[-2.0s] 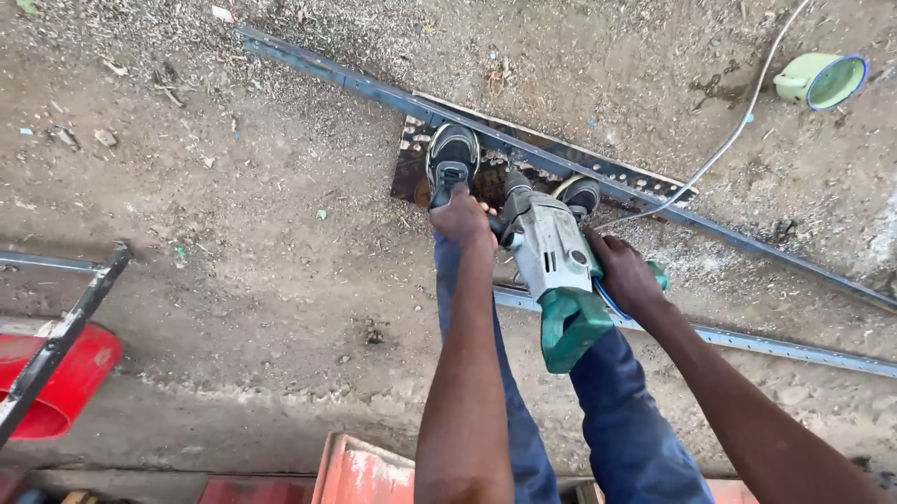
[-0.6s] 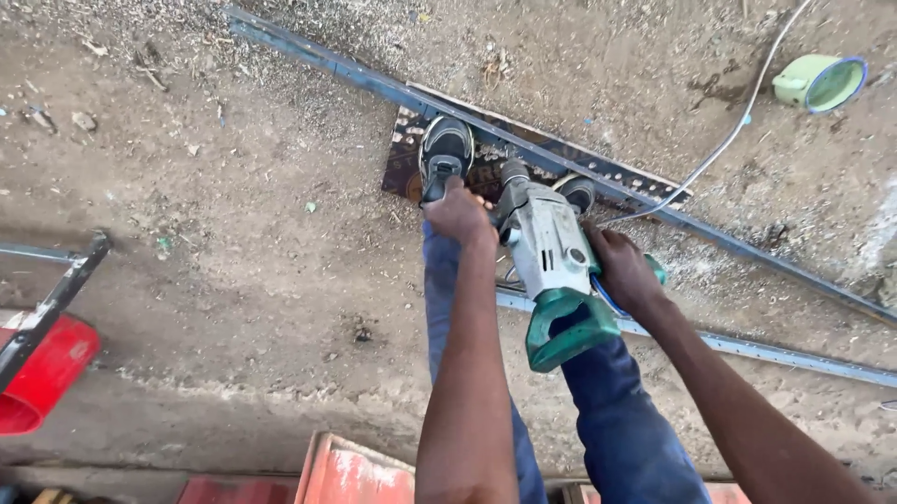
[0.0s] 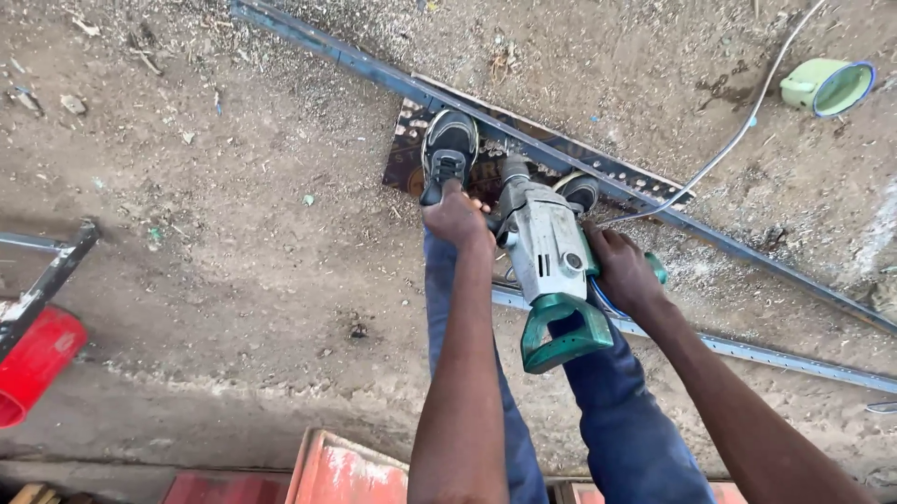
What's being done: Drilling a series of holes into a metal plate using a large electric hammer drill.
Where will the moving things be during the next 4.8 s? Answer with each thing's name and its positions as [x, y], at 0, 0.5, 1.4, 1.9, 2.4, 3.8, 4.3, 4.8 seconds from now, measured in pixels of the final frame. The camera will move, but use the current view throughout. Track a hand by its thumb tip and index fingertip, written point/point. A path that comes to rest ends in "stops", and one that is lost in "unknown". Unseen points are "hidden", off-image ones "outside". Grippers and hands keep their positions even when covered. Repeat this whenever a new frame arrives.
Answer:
large silver and green electric drill: [548, 255] [547, 255] [546, 241] [536, 239] [551, 236] [547, 232] [524, 240] [536, 241]
left hand: [451, 190]/[452, 197] [453, 191]/[447, 197] [430, 195]/[442, 196] [429, 190]/[432, 201] [431, 191]/[436, 196] [446, 200]/[458, 196] [442, 218]/[442, 212] [450, 232]/[449, 226]
right hand: [597, 275]/[585, 223] [597, 280]/[585, 230] [594, 255]/[591, 211] [592, 253]/[588, 212] [596, 251]/[589, 205] [611, 258]/[596, 220] [596, 247]/[586, 217] [600, 254]/[590, 216]

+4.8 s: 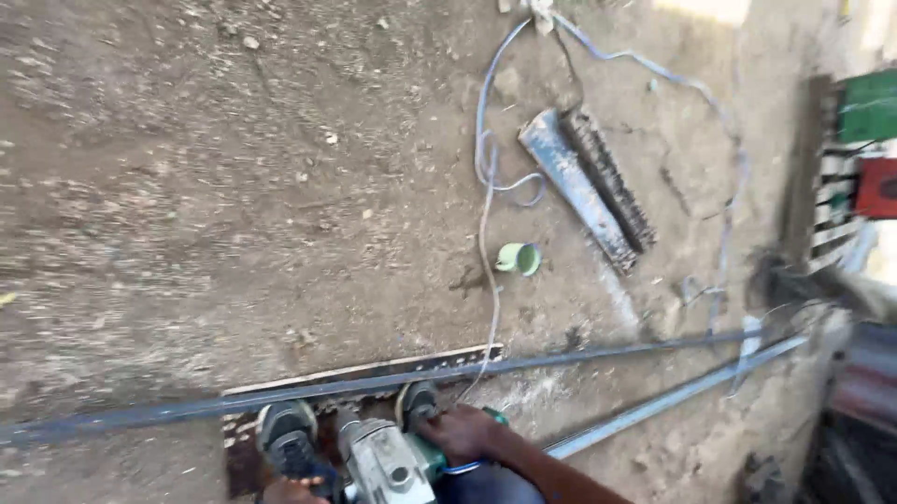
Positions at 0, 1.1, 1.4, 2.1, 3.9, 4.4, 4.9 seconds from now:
large silver and green electric drill: [388, 465] [395, 454] [394, 483] [418, 473] [400, 459] [392, 464] [391, 465]
left hand: [307, 501]/[306, 492] [337, 441]/[312, 450] [278, 489]/[286, 487] [311, 479]/[314, 486] [291, 477]/[299, 484] [295, 483]/[294, 490] [319, 471]/[308, 480]
right hand: [436, 457]/[413, 427] [447, 432]/[422, 409] [451, 473]/[418, 435] [463, 472]/[434, 431] [443, 446]/[418, 414] [440, 447]/[413, 416] [441, 439]/[410, 414]

